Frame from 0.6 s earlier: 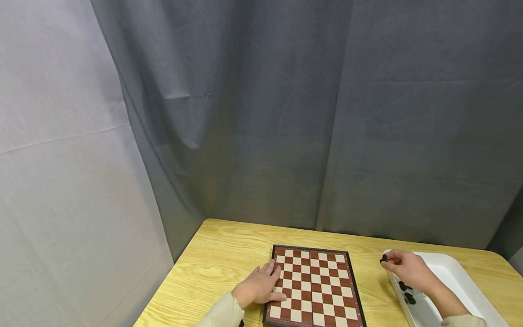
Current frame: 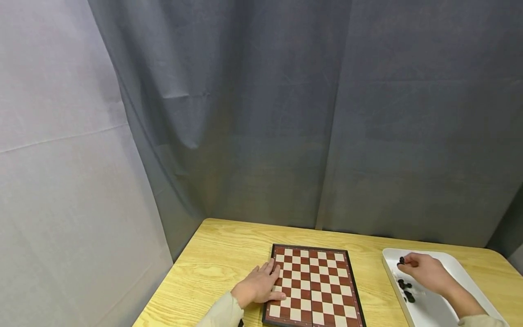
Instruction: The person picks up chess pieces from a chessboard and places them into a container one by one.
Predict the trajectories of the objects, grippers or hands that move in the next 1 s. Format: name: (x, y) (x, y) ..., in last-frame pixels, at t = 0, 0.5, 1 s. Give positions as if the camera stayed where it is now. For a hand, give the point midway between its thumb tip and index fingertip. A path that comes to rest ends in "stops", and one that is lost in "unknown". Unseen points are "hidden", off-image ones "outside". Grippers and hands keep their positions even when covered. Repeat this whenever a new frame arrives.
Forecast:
black chess piece: (402, 261) (412, 266) (411, 274)
right hand: (402, 262) (412, 268) unknown

